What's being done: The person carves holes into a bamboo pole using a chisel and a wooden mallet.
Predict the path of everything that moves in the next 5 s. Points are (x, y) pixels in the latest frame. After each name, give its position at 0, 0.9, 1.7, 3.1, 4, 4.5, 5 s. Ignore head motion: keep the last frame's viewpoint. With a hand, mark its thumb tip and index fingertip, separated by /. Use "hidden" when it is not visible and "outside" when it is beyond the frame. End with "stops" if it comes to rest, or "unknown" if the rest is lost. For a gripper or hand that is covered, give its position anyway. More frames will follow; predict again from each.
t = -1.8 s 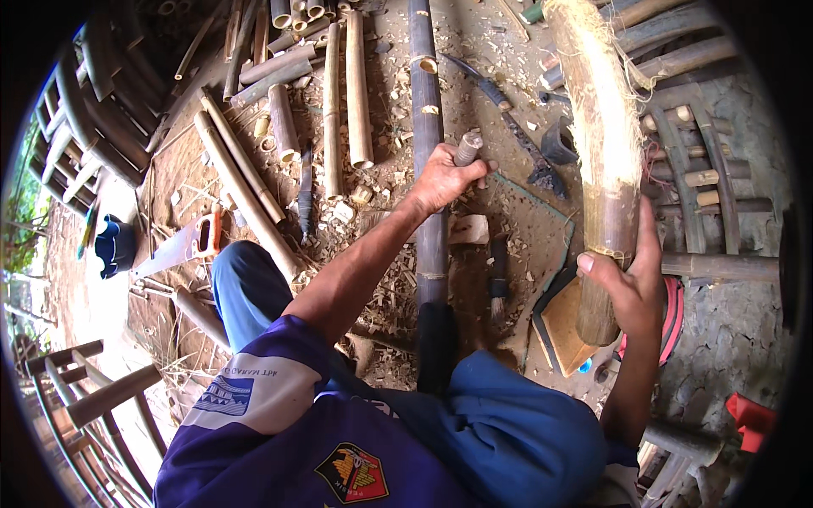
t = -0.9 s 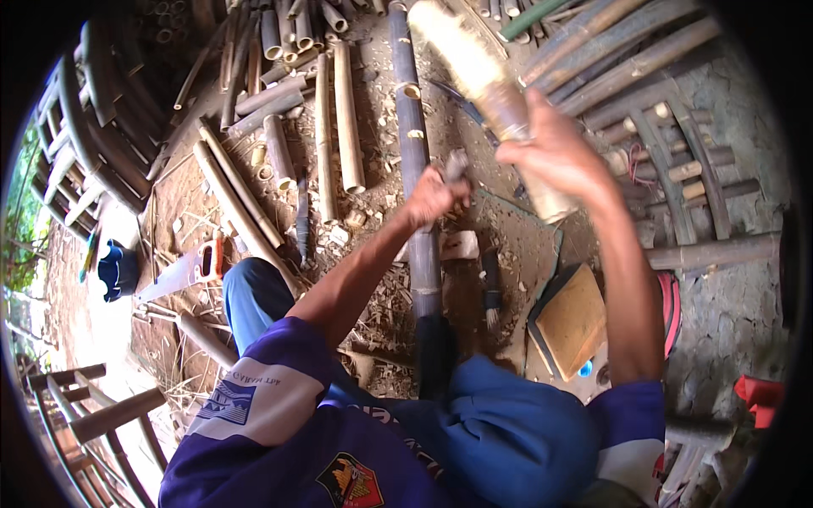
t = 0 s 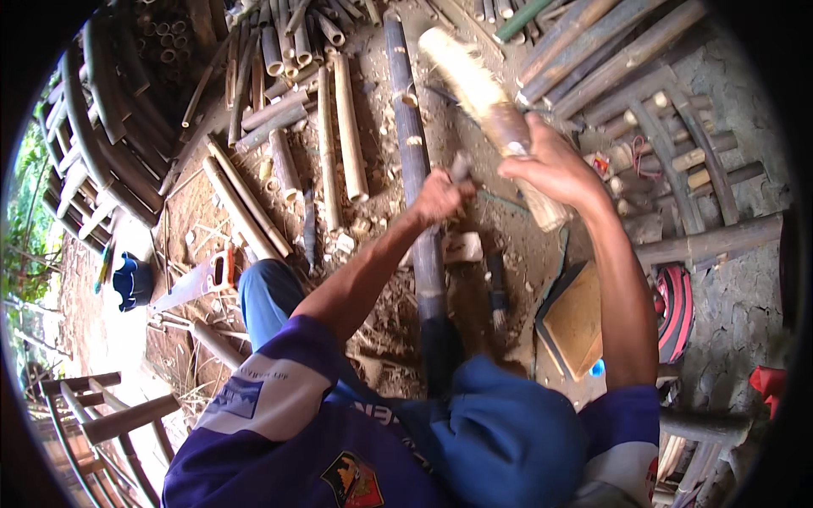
frayed wooden club mallet: (495, 121) (578, 273) (617, 256) (561, 286) (544, 258) (599, 288) (633, 294)
wooden-handled chisel: (457, 174) (464, 311) (467, 289) (471, 310) (473, 247) (471, 313) (480, 299)
left hand: (481, 191)/(477, 194) (469, 323)/(472, 307) (481, 296)/(469, 287) (469, 325)/(476, 309) (478, 246)/(478, 246) (474, 325)/(480, 313) (476, 311)/(483, 296)
right hand: (518, 173)/(528, 137) (527, 359)/(562, 333) (558, 366)/(595, 324) (508, 364)/(553, 330) (501, 349)/(551, 324) (532, 360)/(571, 335) (555, 372)/(586, 350)

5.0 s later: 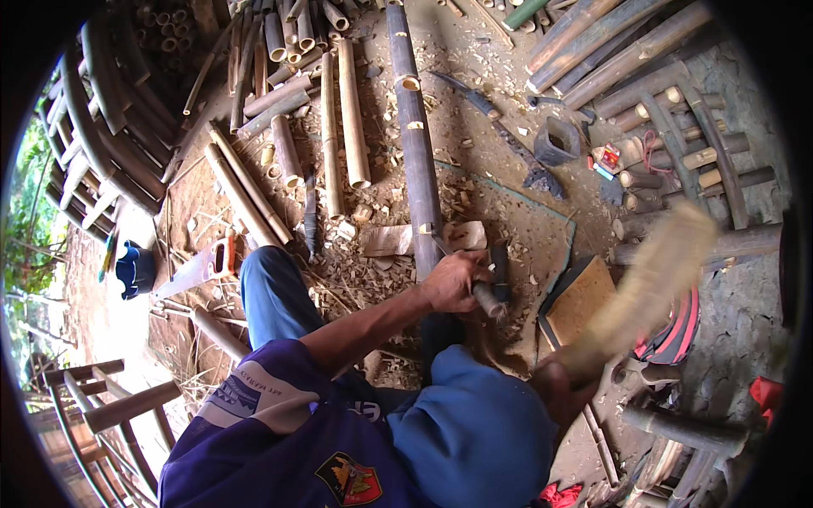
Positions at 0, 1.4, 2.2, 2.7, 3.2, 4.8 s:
frayed wooden club mallet: (639, 292) (687, 124) (598, 141) (687, 133) (683, 152) (591, 83)
wooden-handled chisel: (480, 290) (451, 143) (432, 163) (444, 170) (441, 168) (416, 168)
left hand: (476, 302)/(483, 287) (468, 160)/(471, 159) (464, 167)/(465, 175) (468, 180)/(469, 184) (468, 176)/(463, 194) (446, 174)/(448, 191)
right hand: (554, 370)/(588, 347) (603, 147)/(620, 120) (581, 222)/(581, 188) (658, 180)/(652, 128) (668, 167)/(655, 121) (569, 147)/(575, 86)

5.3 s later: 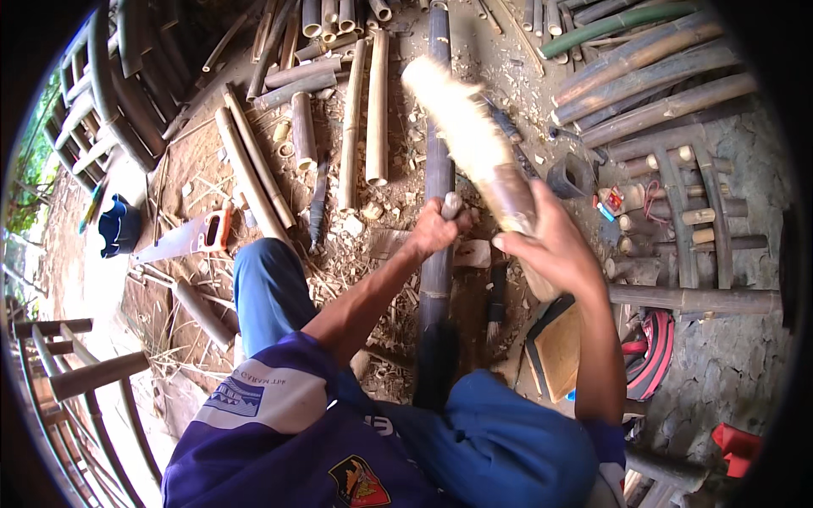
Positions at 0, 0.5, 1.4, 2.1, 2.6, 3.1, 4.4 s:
frayed wooden club mallet: (485, 163) (607, 211) (622, 188) (540, 245) (526, 260) stops
wooden-handled chisel: (448, 211) (480, 207) (471, 195) (428, 218) (330, 251) (370, 277) (370, 277)
left hand: (470, 215)/(469, 219) (491, 219)/(482, 224) (478, 213)/(484, 209) (428, 240)/(414, 235) (399, 284)/(408, 243) (400, 264)/(407, 227) (310, 219)/(297, 199)
right hand: (509, 240)/(531, 186) (583, 280)/(596, 242) (564, 245)/(597, 202) (518, 276)/(537, 266) (488, 360)/(501, 348) (410, 421)/(425, 418) (463, 296)/(478, 272)

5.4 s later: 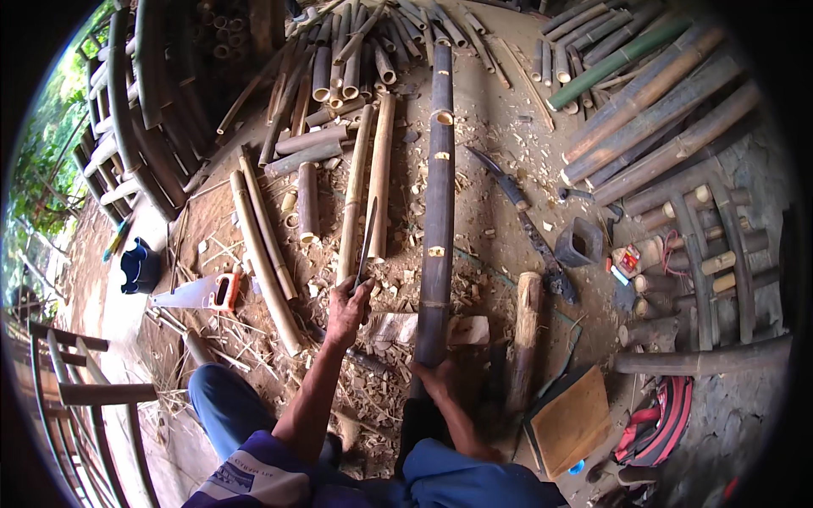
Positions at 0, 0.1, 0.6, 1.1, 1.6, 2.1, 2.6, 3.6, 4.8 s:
frayed wooden club mallet: (525, 339) (525, 339) (530, 323) (534, 337) (530, 313) (558, 239) (579, 184) (570, 234) (460, 380)
long dark bamboo pole with holes: (438, 229) (434, 228) (430, 255) stops
long straight knife with dark handle: (363, 258) (363, 259) (381, 270) (396, 307) (409, 301) (414, 301) (407, 301) (409, 294) (400, 341)
left hand: (372, 282)/(370, 292) (372, 282)/(373, 289) (371, 287)/(375, 300) (387, 313)/(362, 309) (397, 304)/(371, 301) (390, 300)/(373, 297) (389, 302)/(377, 299) (391, 292)/(376, 288) (367, 334)/(367, 334)
right hand: (411, 365)/(427, 356) (411, 365)/(430, 354) (505, 340)/(531, 334) (531, 351)/(528, 350) (520, 357)/(538, 319) (501, 312)/(532, 269) (517, 245)/(552, 209) (545, 312)/(566, 263) (502, 356)/(492, 336)

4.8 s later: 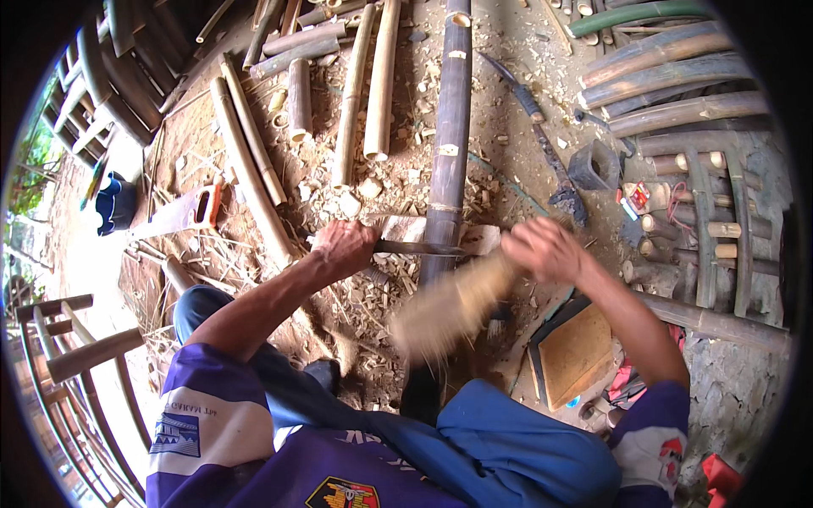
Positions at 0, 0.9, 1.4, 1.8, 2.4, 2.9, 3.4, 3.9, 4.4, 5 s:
frayed wooden club mallet: (473, 292) (482, 255) (492, 261) (535, 151) (525, 194) (514, 193) (463, 162) (488, 116) (516, 147) (463, 240)
long straight knife with dark handle: (399, 248) (392, 241) (392, 240) (377, 172) (407, 208) (410, 207) (404, 207) (406, 210) (404, 245) (394, 237)
left hand: (362, 240)/(363, 241) (364, 241)/(364, 238) (365, 237)/(366, 227) (376, 205)/(376, 208) (401, 213)/(373, 212) (401, 213)/(367, 210) (400, 213)/(366, 209) (400, 215)/(368, 211) (389, 242)/(371, 231) (368, 230)/(364, 234)
right hand: (513, 269)/(506, 245) (512, 254)/(505, 236) (520, 247)/(506, 228) (545, 238)/(566, 201) (532, 252)/(547, 211) (529, 251)/(544, 208) (498, 211)/(514, 158) (490, 176)/(511, 138) (509, 210)/(516, 172) (503, 259)/(488, 234)

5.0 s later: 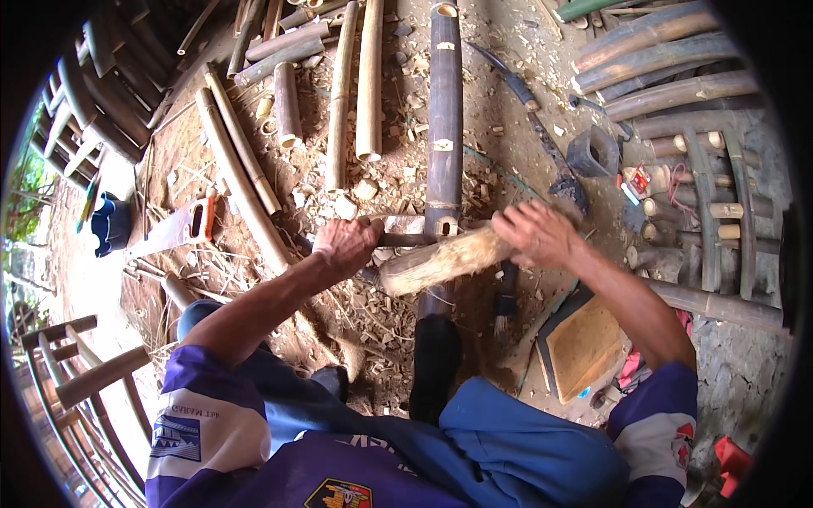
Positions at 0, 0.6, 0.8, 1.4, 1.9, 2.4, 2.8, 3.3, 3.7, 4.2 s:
frayed wooden club mallet: (473, 250) (482, 235) (515, 150) (543, 263) (533, 235) (556, 216) (530, 229) stops
long straight knife with dark handle: (399, 239) (394, 232) (410, 201) (411, 214) (399, 216) (324, 154) (317, 176) (311, 191) stops
carving knife with black-wrapped handle: (507, 293) (507, 293) (507, 293) (507, 293) (507, 293) (507, 293) (507, 293) (513, 307) (496, 271) (470, 256)
left hand: (371, 232)/(367, 237) (376, 232)/(373, 231) (398, 218)/(383, 221) (401, 220)/(368, 224) (388, 226)/(361, 226) (321, 182)/(311, 181) (318, 201)/(300, 187) (436, 253)/(434, 216) (528, 317)/(573, 283) (481, 320)/(515, 287)
right hand: (512, 256)/(495, 231) (522, 231)/(513, 201) (537, 216)/(550, 172) (521, 314)/(535, 280) (528, 280)/(543, 246) (538, 264)/(565, 245) (496, 287)/(514, 266) (503, 306)/(519, 279) (507, 269)/(509, 246) (482, 290)/(480, 272)

